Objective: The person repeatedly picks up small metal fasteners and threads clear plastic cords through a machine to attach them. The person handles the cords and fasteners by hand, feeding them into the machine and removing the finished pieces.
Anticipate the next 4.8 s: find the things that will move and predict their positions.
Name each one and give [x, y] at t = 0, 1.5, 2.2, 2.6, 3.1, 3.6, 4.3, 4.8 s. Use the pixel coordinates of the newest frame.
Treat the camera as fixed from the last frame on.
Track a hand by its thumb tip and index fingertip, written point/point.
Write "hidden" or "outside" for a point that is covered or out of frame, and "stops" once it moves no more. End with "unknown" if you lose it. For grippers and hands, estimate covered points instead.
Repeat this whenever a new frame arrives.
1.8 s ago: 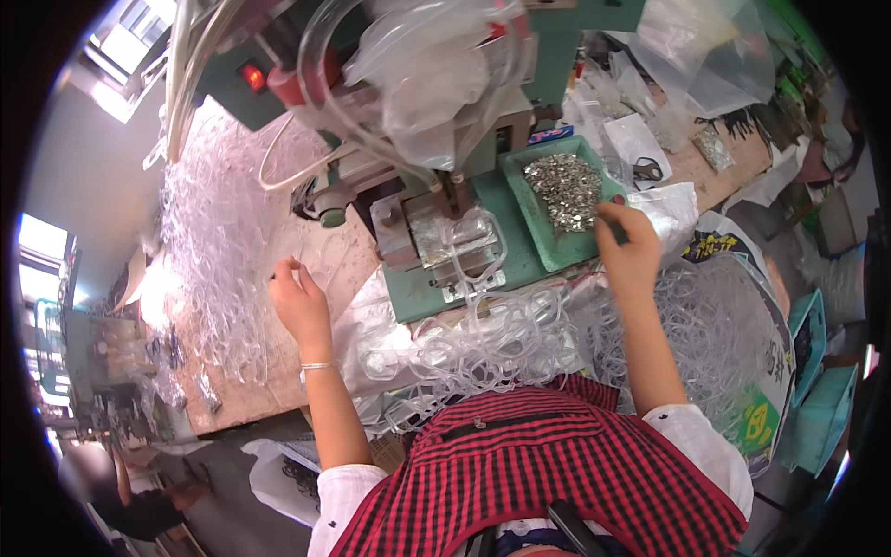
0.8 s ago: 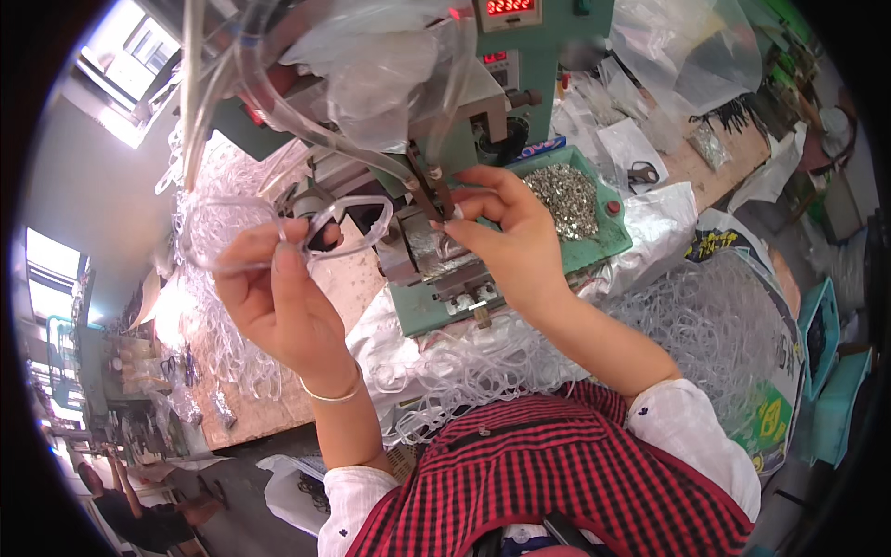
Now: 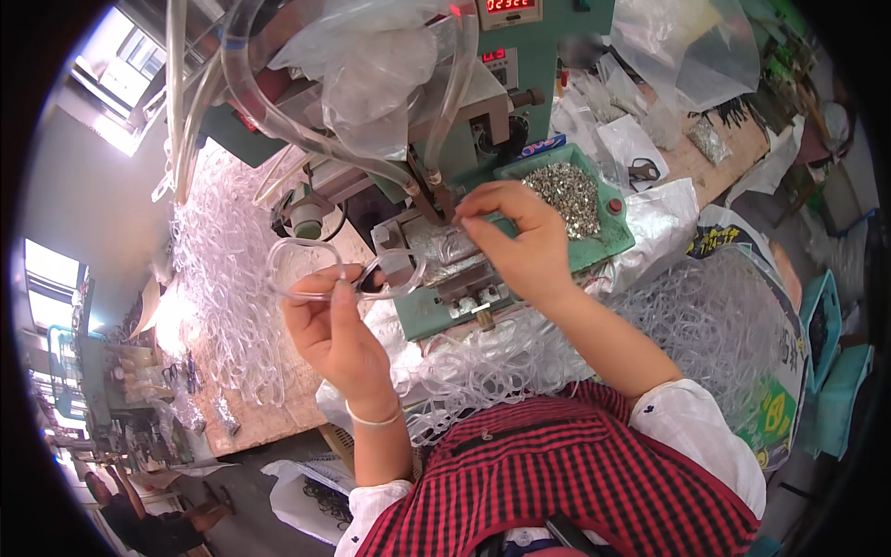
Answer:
clear plastic eyeglass frame: [345, 272] [286, 227] [481, 291] [485, 299] [485, 299] [485, 299] hidden hidden
clear plastic eyeglass frame: hidden hidden hidden hidden [288, 283] [331, 298] [371, 281] [310, 228]
left hand: [334, 290]/[320, 288] [283, 244]/[259, 248] [475, 318]/[477, 314] [275, 280]/[272, 267] [275, 300]/[276, 298] [320, 290]/[317, 289] [366, 291]/[357, 284] [293, 253]/[284, 242]
right hand: [469, 226]/[466, 210] [447, 235]/[443, 223] [581, 228]/[586, 205] [571, 210]/[573, 204] [607, 232]/[606, 221] [466, 222]/[468, 185] [450, 239]/[454, 190] [454, 232]/[468, 190]

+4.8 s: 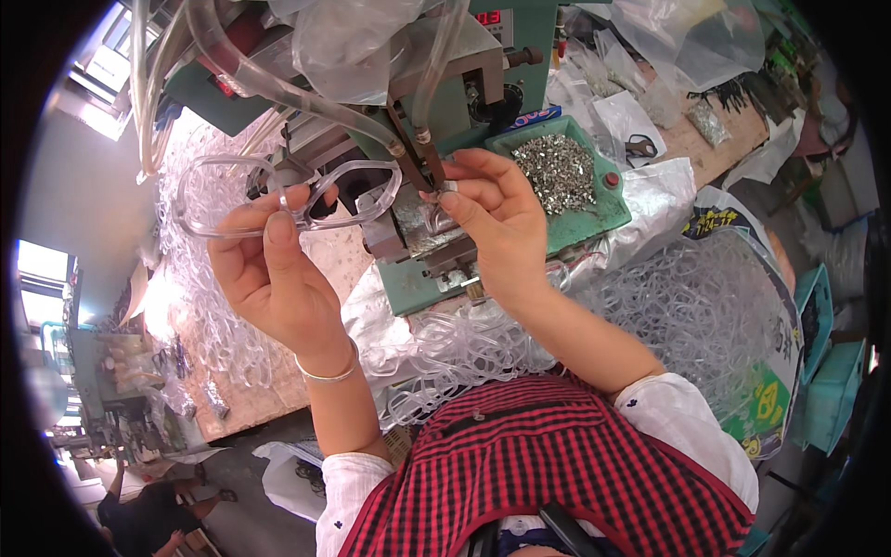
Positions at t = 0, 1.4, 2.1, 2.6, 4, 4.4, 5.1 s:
clear plastic eyeglass frame: [288, 196] [475, 258] [481, 261] [481, 261] hidden hidden hidden
clear plastic eyeglass frame: hidden hidden hidden [282, 273] [475, 257] stops
left hand: [270, 224]/[261, 212] [466, 280]/[470, 286] [241, 296]/[240, 284] [269, 274]/[270, 269] [469, 285]/[471, 285] [384, 319]/[383, 314] [316, 260]/[312, 262]
right hand: [444, 201]/[459, 157] [601, 185]/[603, 158] [537, 164]/[532, 159] [590, 205]/[590, 191] [544, 187]/[546, 175] [569, 167]/[572, 160] [607, 208]/[607, 200]

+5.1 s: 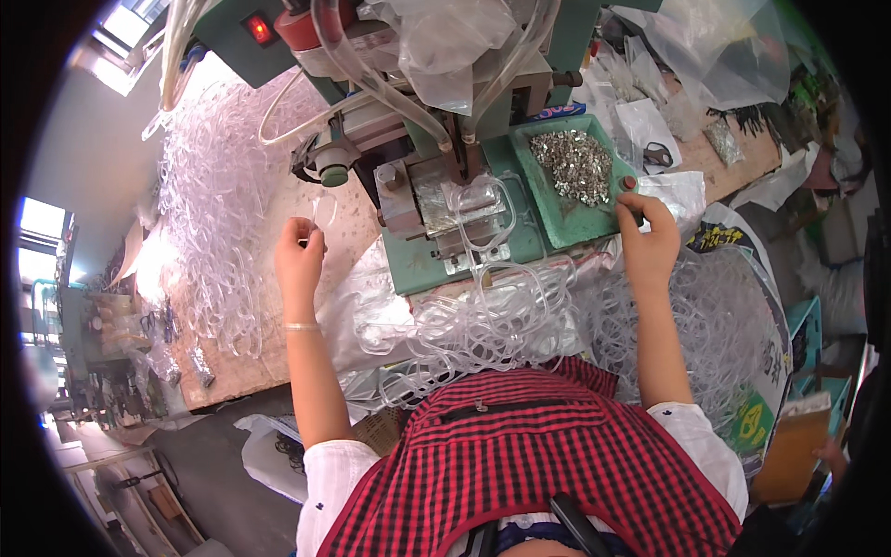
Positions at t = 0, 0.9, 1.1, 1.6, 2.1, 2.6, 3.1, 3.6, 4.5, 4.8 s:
clear plastic eyeglass frame: [317, 223] [282, 180] [475, 243] [499, 247] [488, 253] [488, 253] [488, 253] hidden hidden hidden
clear plastic eyeglass frame: hidden hidden hidden hidden [230, 306] [234, 270] [282, 223] [489, 247] [469, 245] [469, 245]
left hand: [319, 230]/[314, 232] [263, 208]/[257, 192] [449, 278]/[454, 278] [488, 292]/[495, 279] [219, 302]/[222, 293] [249, 269]/[242, 266] [261, 238]/[262, 217] [465, 278]/[471, 278] [303, 279]/[277, 247] [318, 231]/[303, 210]
right hand: [620, 210]/[621, 202] [467, 200]/[479, 134] [549, 179]/[547, 156] [562, 156]/[564, 152] [565, 152]/[562, 139] [587, 205]/[583, 190] [473, 180]/[487, 120] [570, 173]/[576, 150] [570, 175]/[567, 168] [577, 181]/[576, 172]

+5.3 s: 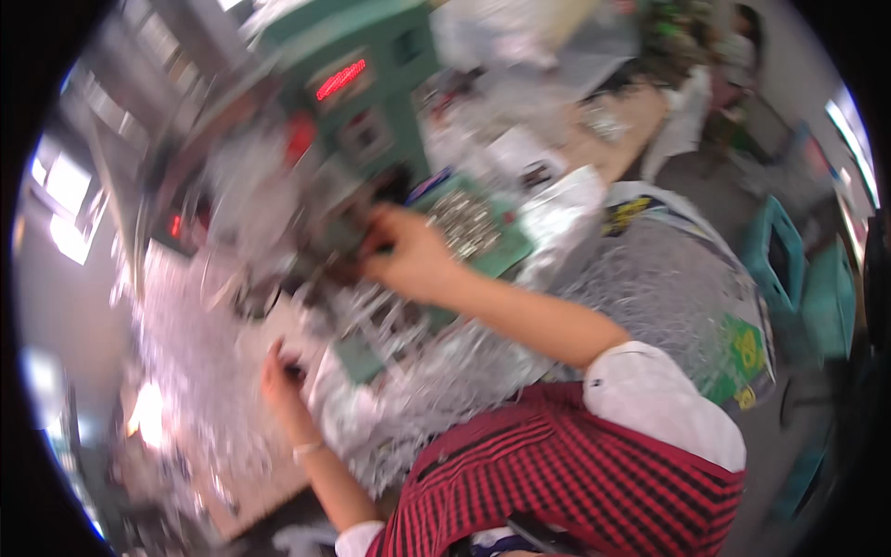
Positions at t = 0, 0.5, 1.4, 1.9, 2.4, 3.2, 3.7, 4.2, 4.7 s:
clear plastic eyeglass frame: hidden [208, 320] [398, 324] [398, 324] [398, 324] hidden hidden hidden hidden
clear plastic eyeglass frame: hidden hidden hidden [237, 372] [254, 356] [366, 352] [394, 322] stops
clear plastic eyeglass frame: hidden hidden hidden hidden hidden hidden hidden [208, 408] [232, 359]
left hand: [270, 354]/[279, 342] [223, 323]/[223, 294] [336, 453]/[337, 440] [247, 377]/[237, 363] [250, 348]/[264, 356] [353, 348]/[381, 340] [375, 338]/[403, 334] [216, 392]/[214, 406] [241, 336]/[257, 355]
right hand: [368, 265]/[364, 235] [353, 291]/[348, 239] [451, 228]/[449, 222] [437, 229]/[433, 219] [383, 261]/[378, 249] [425, 253]/[420, 234] [454, 217]/[454, 210] [437, 234]/[432, 226] [424, 259]/[415, 250]

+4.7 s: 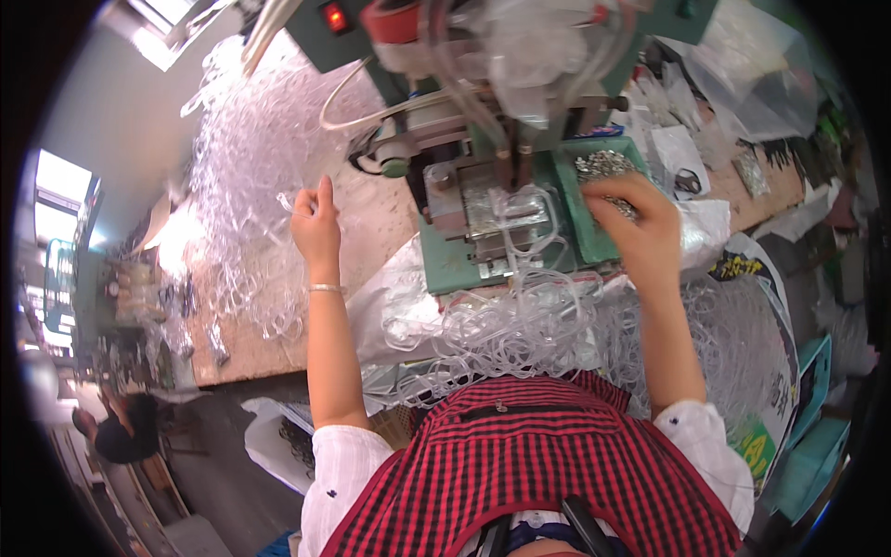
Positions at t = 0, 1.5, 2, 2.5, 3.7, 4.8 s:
clear plastic eyeglass frame: [303, 202] [358, 199] [377, 223] [318, 155] [341, 189] [313, 133]
left hand: [326, 181]/[333, 209] [379, 206]/[385, 194] [389, 220]/[408, 201] [350, 148]/[355, 125] [359, 206]/[365, 186] [351, 140]/[347, 114]
right hand: [596, 206]/[591, 192] [616, 178]/[622, 176] [546, 179]/[541, 161] [509, 187]/[524, 141] [629, 190]/[629, 179] [520, 187]/[535, 126]

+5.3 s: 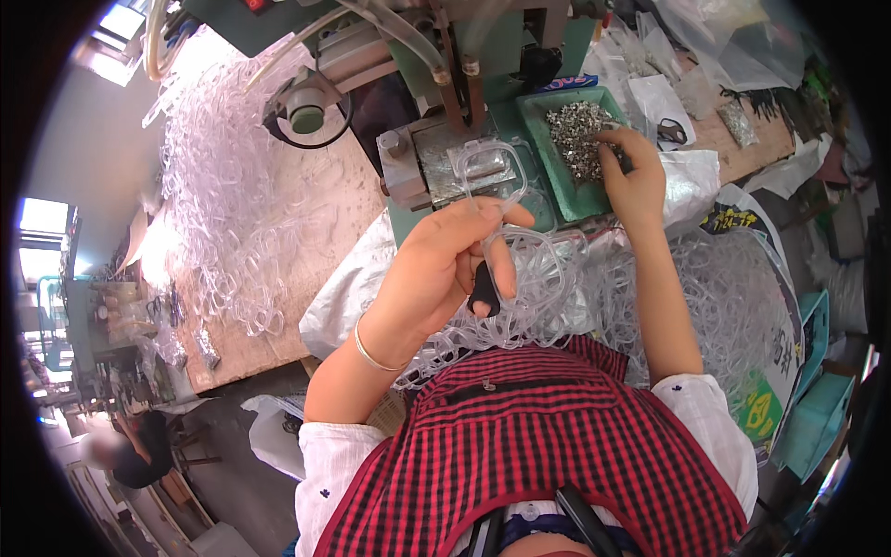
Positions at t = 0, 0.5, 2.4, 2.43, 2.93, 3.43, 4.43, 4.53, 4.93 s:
clear plastic eyeglass frame: [498, 223] [544, 203] hidden hidden hidden hidden hidden hidden hidden
clear plastic eyeglass frame: hidden hidden hidden hidden hidden hidden [293, 213] [297, 220] [293, 242]
bunch of clear plastic eyeglass frames: [508, 304] [501, 307] [555, 318] stops
small metal fastener: hidden hidden [406, 268] [397, 269] [314, 193] [332, 113] hidden hidden hidden
left hand: [486, 196]/[526, 218] [504, 337]/[495, 309] [401, 275]/[395, 273] [394, 276]/[390, 274] [308, 204]/[297, 197] [322, 130]/[302, 122] [282, 214]/[281, 202] [277, 224]/[279, 216] [310, 257]/[306, 246]
right hand: [601, 154]/[600, 137] [595, 141]/[598, 136] [622, 178]/[623, 167] [624, 179]/[626, 168] [495, 145]/[489, 131] [471, 153]/[503, 89] [589, 136]/[585, 124] [590, 136]/[587, 126] [634, 192]/[640, 177]

